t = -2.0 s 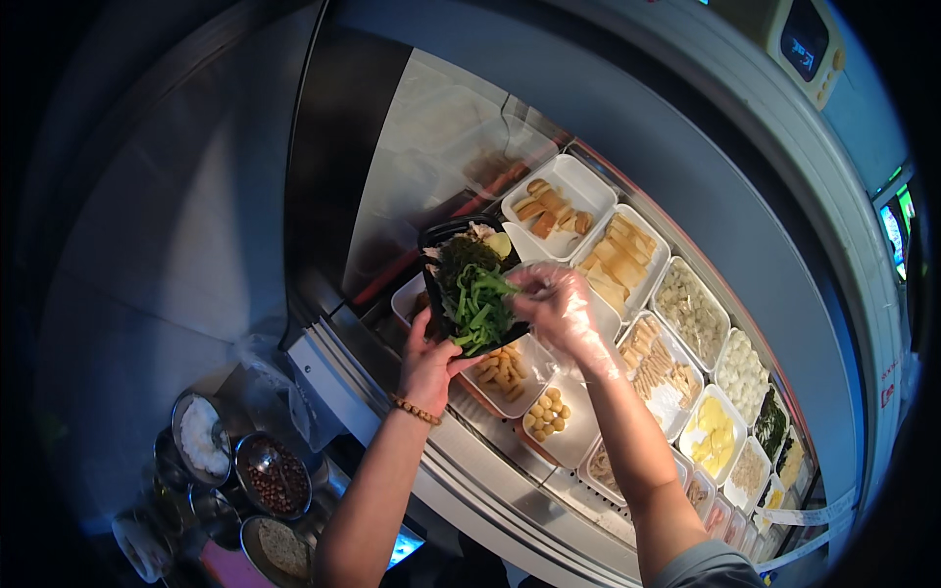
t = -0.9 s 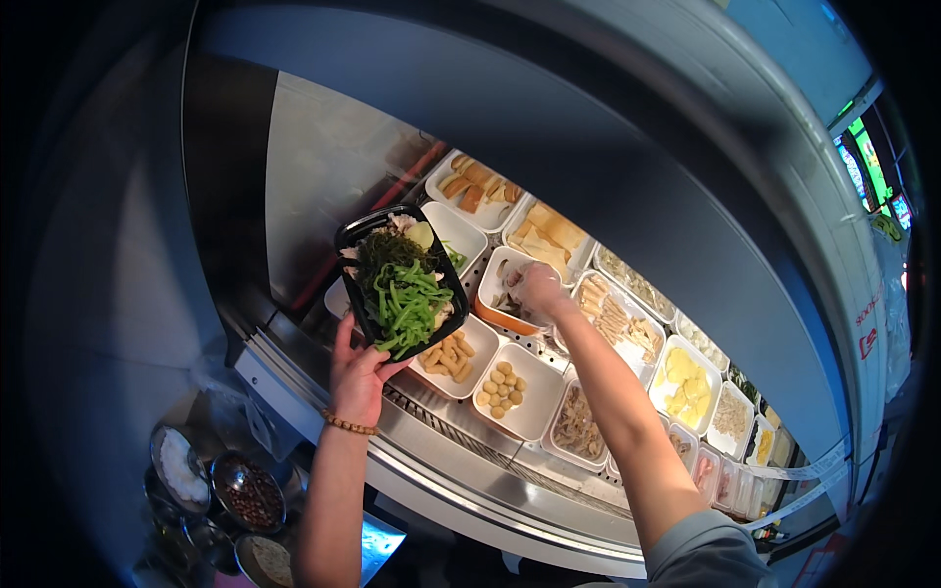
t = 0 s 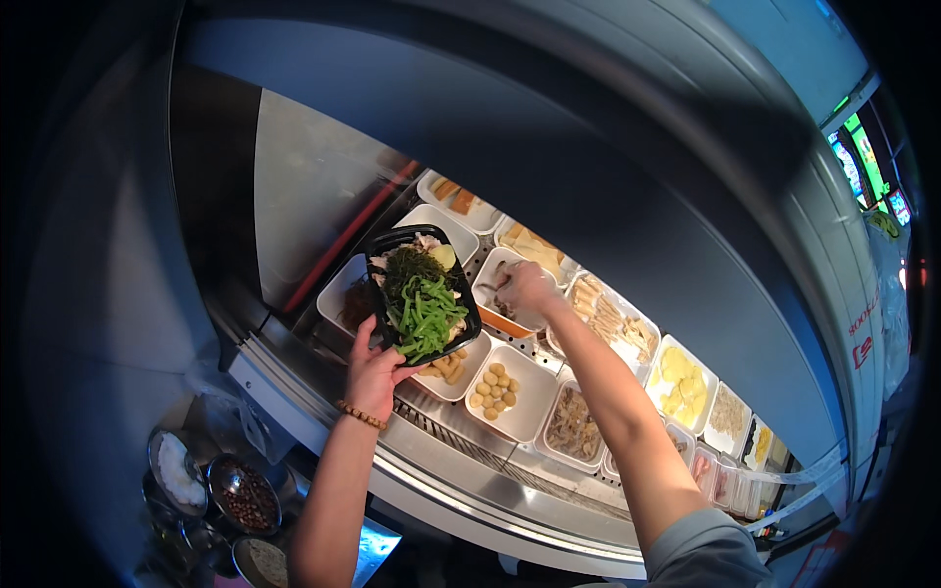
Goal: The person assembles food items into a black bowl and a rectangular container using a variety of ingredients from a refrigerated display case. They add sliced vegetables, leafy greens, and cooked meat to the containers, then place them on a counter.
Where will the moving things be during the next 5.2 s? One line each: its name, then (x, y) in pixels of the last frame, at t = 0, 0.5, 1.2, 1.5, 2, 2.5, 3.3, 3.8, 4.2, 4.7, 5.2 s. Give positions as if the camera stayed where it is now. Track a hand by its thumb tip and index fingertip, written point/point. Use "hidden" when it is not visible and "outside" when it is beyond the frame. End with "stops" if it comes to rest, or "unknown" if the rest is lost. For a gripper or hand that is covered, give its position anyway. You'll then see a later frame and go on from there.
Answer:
black rectangular food container: (422, 294) (462, 296) (455, 305) (432, 297) (422, 299) (440, 301) (522, 399) (631, 473) (600, 454) (440, 355) (389, 372)
handful of brown mushroom strips: (500, 287) (453, 274) (455, 275) (432, 266) (419, 268) (440, 270) (520, 367) (630, 451) (598, 432) (427, 327) (384, 338)
small bunch of green vegetable strips: hidden hidden hidden hidden hidden hidden hidden (690, 555) (666, 549) (501, 407) (420, 270)
left hand: (405, 349)/(380, 314) (434, 354)/(420, 311) (422, 364)/(412, 320) (405, 358)/(391, 314) (395, 358)/(377, 312) (411, 359)/(399, 316) (487, 465)/(475, 413) (605, 530)/(587, 492) (581, 513)/(556, 478) (435, 426)/(400, 384) (388, 449)/(361, 398)
right hand: (503, 293)/(501, 285) (481, 279)/(476, 256) (496, 249)/(496, 238) (523, 257)/(516, 248) (500, 298)/(491, 286) (507, 273)/(496, 252) (560, 438)/(552, 428) (637, 533)/(648, 523) (616, 508)/(619, 497) (522, 354)/(515, 340) (470, 249)/(472, 245)

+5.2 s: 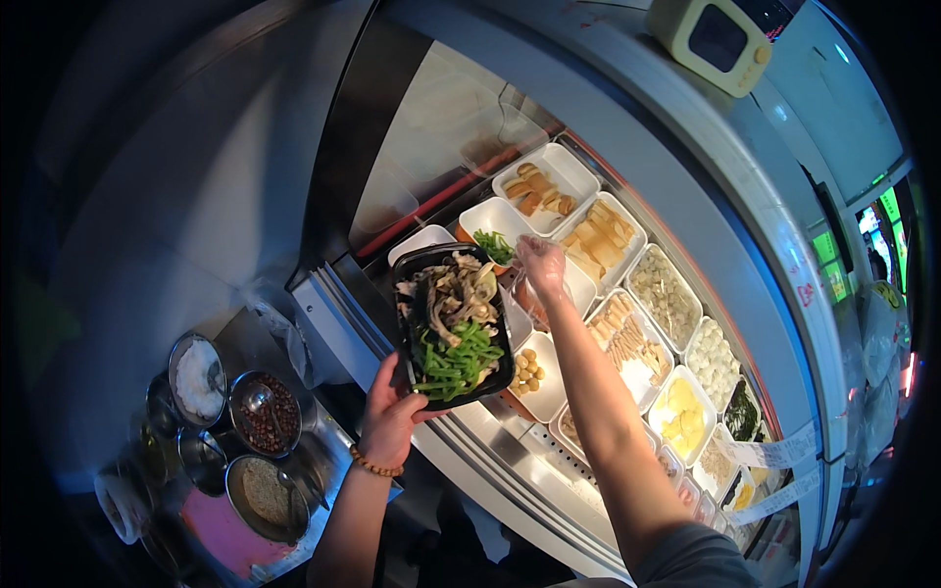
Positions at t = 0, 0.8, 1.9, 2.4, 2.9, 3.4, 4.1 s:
black rectangular food container: (453, 323) (466, 388) (461, 376) (460, 372) (472, 381) (489, 392) (509, 402)
handful of brown mushroom strips: (457, 293) (474, 357) (471, 349) (472, 345) (484, 352) (503, 368) (521, 383)
small bunch of green vegetable strips: (497, 247) (377, 153) (377, 153) (377, 153) (377, 153) hidden hidden
left hand: (432, 393)/(418, 342) (418, 452)/(419, 402) (409, 425)/(417, 383) (404, 423)/(415, 379) (415, 430)/(426, 384) (437, 438)/(447, 393) (454, 441)/(469, 402)
right hand: (537, 246)/(538, 243) (627, 461)/(626, 461) (589, 408)/(592, 405) (591, 406)/(593, 403) (594, 412)/(598, 409) (582, 407)/(590, 397) (625, 413)/(637, 399)

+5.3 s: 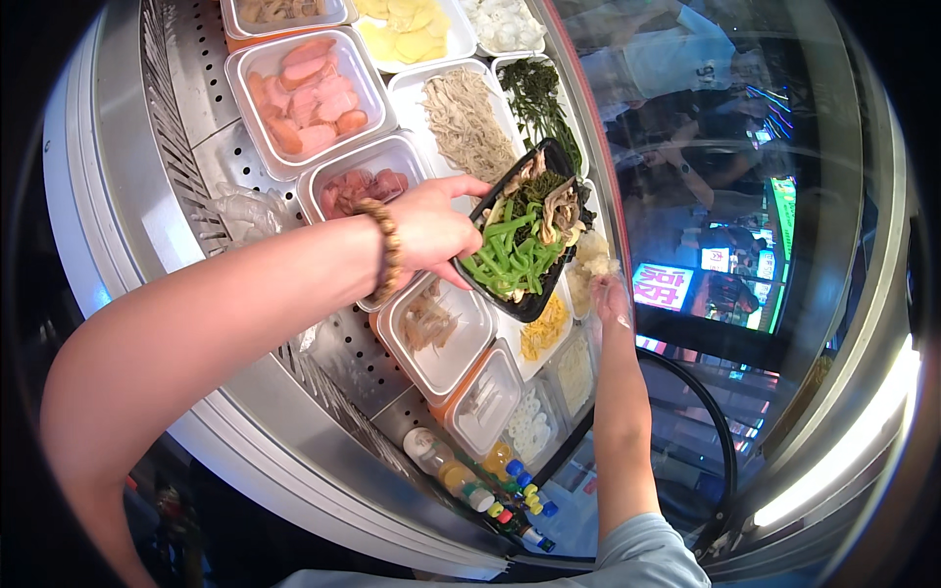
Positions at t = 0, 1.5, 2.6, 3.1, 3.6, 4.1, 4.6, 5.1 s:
black rectangular food container: (520, 231) (521, 243) (526, 234) (513, 210) (510, 209) (508, 212) (510, 224) (460, 235)
handful of brown mushroom strips: (556, 209) (550, 225) (553, 222) (542, 196) (539, 196) (538, 201) (540, 212) hidden
clump of white fungus: (594, 257) (518, 231) (508, 256) (498, 236) (500, 237) (496, 241) (495, 247) (423, 294)
clump of white fungus: hidden hidden (583, 268) (574, 256) (569, 238) (590, 256) (605, 257) (528, 190)
left hand: (472, 250)/(488, 200) (477, 258)/(493, 213) (481, 238)/(498, 195) (474, 225)/(488, 180) (475, 224)/(492, 181) (473, 228)/(490, 186) (470, 234)/(487, 192) (369, 287)/(414, 198)
right hand: (602, 274)/(603, 268) (515, 282)/(524, 265) (571, 276)/(575, 272) (571, 260)/(574, 257) (580, 241)/(580, 242) (599, 257)/(601, 251) (616, 263)/(618, 255) (560, 231)/(572, 198)

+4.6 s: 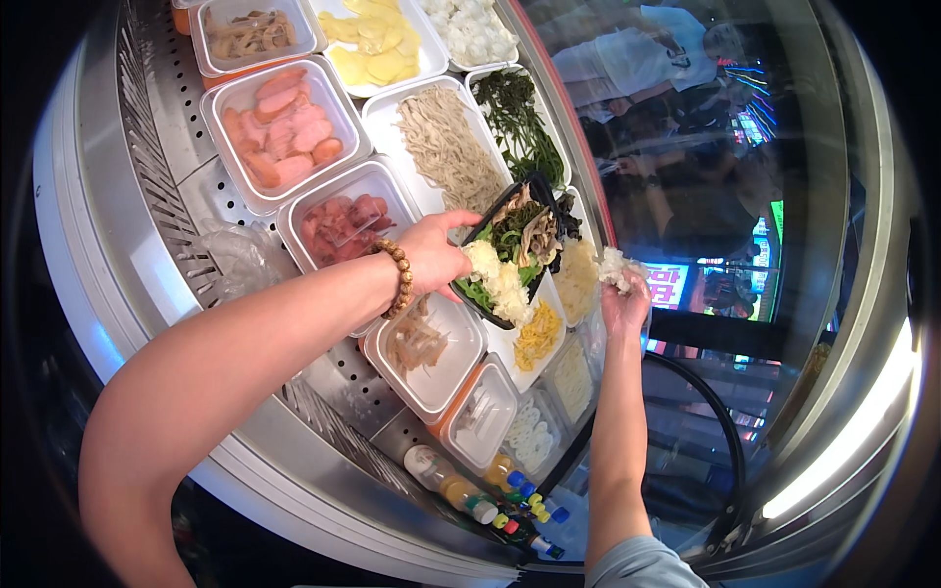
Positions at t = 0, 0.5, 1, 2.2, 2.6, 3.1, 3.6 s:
black rectangular food container: (509, 253) (444, 276) (171, 320) hidden hidden hidden hidden
clump of white fungus: (496, 279) (412, 341) (134, 446) hidden hidden hidden hidden
clump of white fungus: (616, 269) (504, 220) hidden hidden hidden hidden hidden
left hand: (466, 271)/(480, 225) (353, 341)/(390, 248) (83, 457)/(88, 307) unknown
right hand: (628, 273)/(628, 264) (540, 257)/(550, 220) unknown

